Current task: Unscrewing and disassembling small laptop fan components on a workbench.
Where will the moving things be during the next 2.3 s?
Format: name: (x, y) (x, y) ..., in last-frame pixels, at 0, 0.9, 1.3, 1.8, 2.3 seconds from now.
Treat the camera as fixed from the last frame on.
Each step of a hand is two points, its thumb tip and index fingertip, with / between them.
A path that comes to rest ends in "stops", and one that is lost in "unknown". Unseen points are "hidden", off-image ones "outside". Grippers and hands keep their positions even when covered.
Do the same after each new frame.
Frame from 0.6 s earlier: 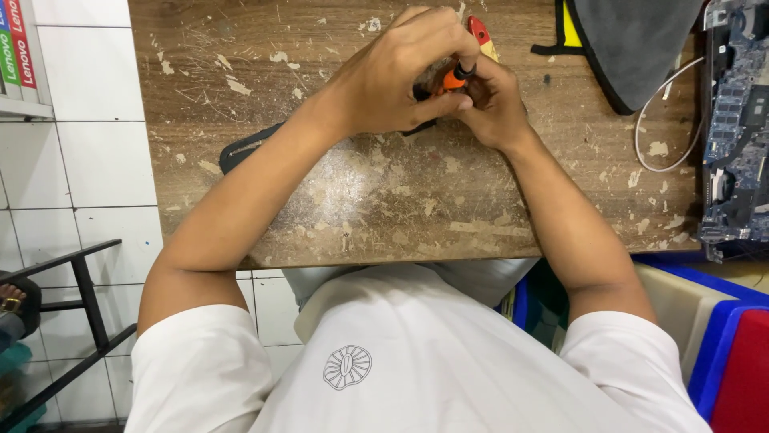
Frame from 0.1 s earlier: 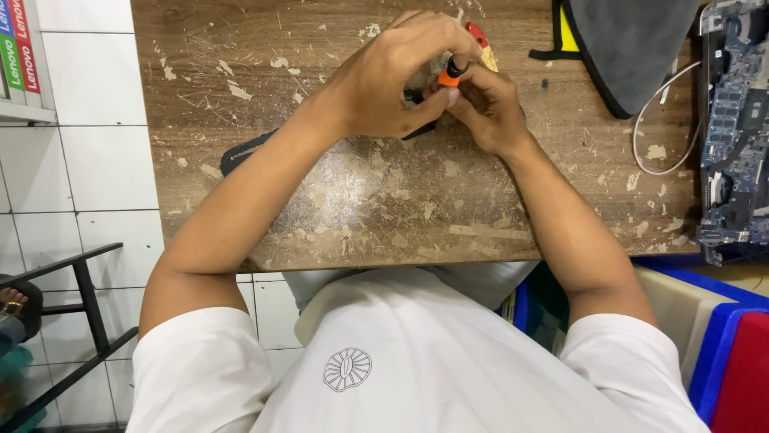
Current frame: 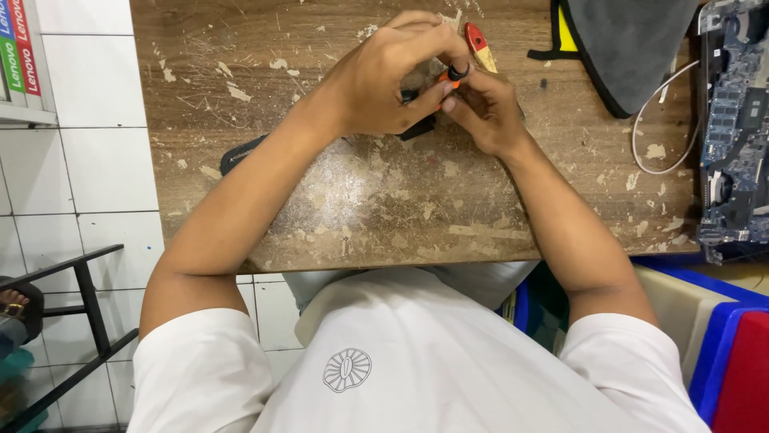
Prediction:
orange and black screwdriver: (448, 82) (447, 80) (448, 79) (456, 78) (469, 66)
left hand: (452, 82)/(461, 72) (465, 82)/(459, 71) (466, 84)/(458, 73) (466, 91)/(479, 46) (404, 94)/(423, 66)
right hand: (444, 102)/(443, 100) (428, 115)/(435, 91) (429, 114)/(442, 96) (436, 98)/(436, 95) (453, 78)/(490, 31)

